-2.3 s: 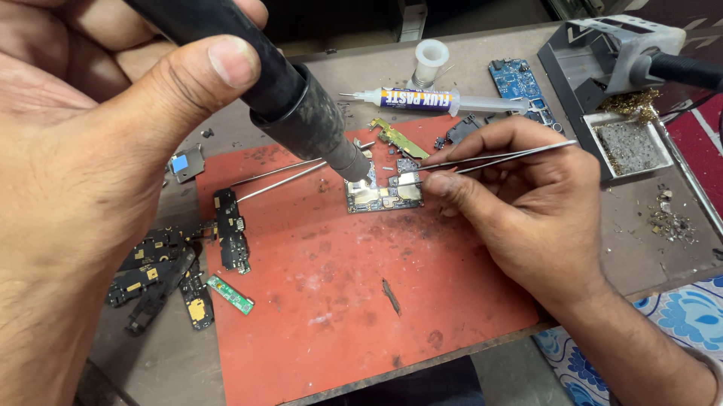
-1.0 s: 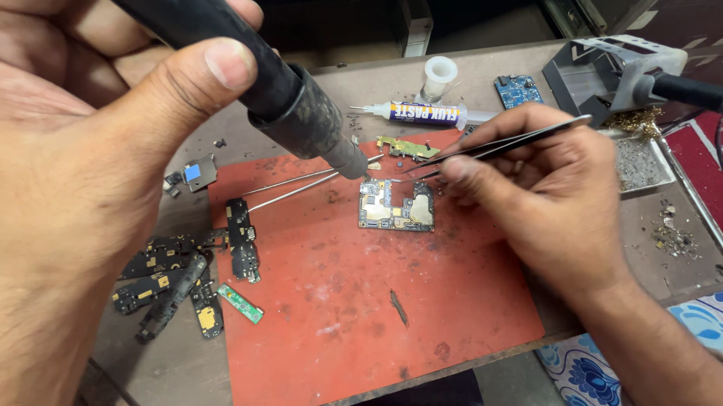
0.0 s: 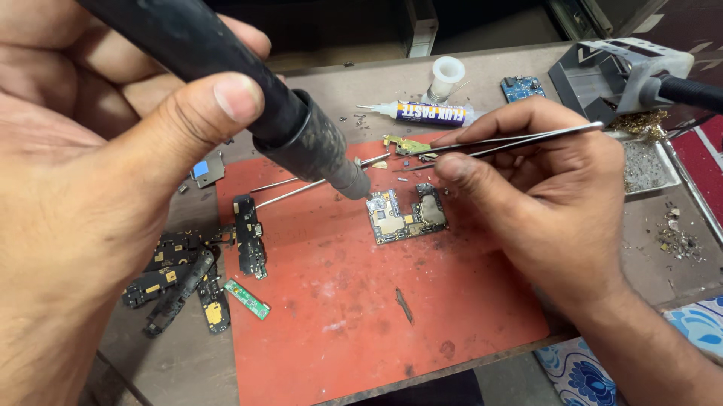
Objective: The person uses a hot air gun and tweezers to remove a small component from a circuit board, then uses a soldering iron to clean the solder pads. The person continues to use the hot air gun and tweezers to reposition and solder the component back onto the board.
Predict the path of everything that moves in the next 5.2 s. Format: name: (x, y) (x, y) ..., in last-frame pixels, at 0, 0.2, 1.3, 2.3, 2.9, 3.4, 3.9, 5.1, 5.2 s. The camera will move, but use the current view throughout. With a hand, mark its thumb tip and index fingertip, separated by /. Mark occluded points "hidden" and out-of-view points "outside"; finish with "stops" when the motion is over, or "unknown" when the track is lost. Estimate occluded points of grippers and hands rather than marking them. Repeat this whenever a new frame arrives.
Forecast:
dark metal tweezers: (503, 143) (524, 142) (516, 122) (502, 119) (501, 119) (501, 122) (500, 121) (501, 135) (500, 136)
tiny gray chip: (406, 164) (406, 164) (406, 164) (406, 164) (406, 164) (406, 164) (406, 164) (405, 178) (403, 179)
left hand: (247, 82)/(189, 14) (239, 93)/(187, 35) (257, 100)/(205, 35) (247, 105)/(185, 41) (241, 90)/(191, 39) (237, 86)/(184, 39) (238, 86)/(186, 33) (254, 109)/(190, 35) (260, 103)/(195, 28)
right hand: (452, 156)/(460, 138) (478, 154)/(489, 127) (472, 135)/(474, 114) (468, 135)/(480, 110) (470, 137)/(480, 114) (468, 138)/(477, 117) (469, 140)/(478, 118) (470, 147)/(482, 125) (470, 153)/(481, 132)

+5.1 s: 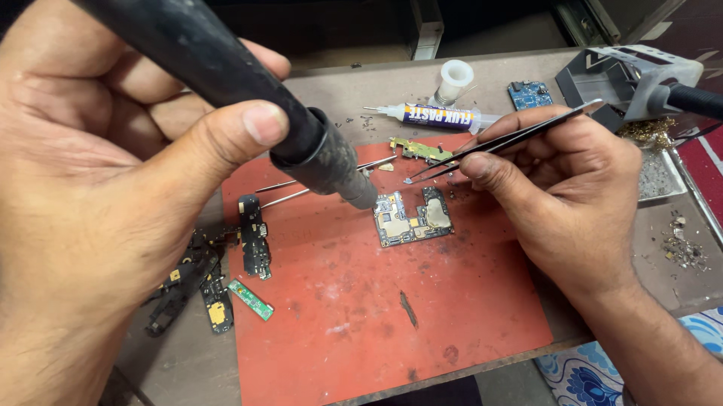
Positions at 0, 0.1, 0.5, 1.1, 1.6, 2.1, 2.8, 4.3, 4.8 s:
dark metal tweezers: (505, 141) (504, 142) (483, 152) (462, 164) (460, 166) (458, 166) (458, 168) (463, 176) (463, 178)
tiny gray chip: (408, 182) (406, 183) (392, 196) (376, 208) stops
left hand: (262, 111)/(200, 37) (268, 106)/(205, 30) (259, 106)/(202, 39) (181, 72)/(133, 16) (181, 74)/(125, 29) (183, 79)/(112, 22) (188, 73)/(132, 12) (199, 81)/(151, 17) (200, 74)/(153, 20)
right hand: (474, 152)/(486, 130) (474, 158)/(485, 137) (456, 167)/(465, 144) (438, 184)/(445, 159) (436, 185)/(440, 161) (437, 187)/(442, 158) (434, 191)/(441, 159) (433, 194)/(438, 171) (431, 195)/(440, 174)

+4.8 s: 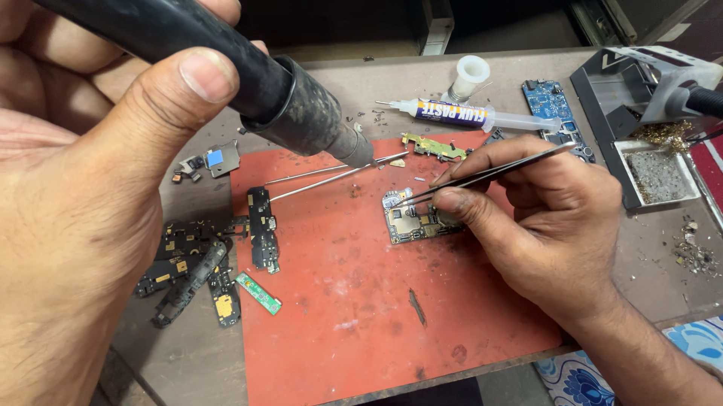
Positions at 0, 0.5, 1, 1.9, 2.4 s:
left hand: (225, 58)/outside (218, 58)/(178, 5) (210, 70)/outside (244, 66)/(199, 15) (232, 84)/(182, 28)

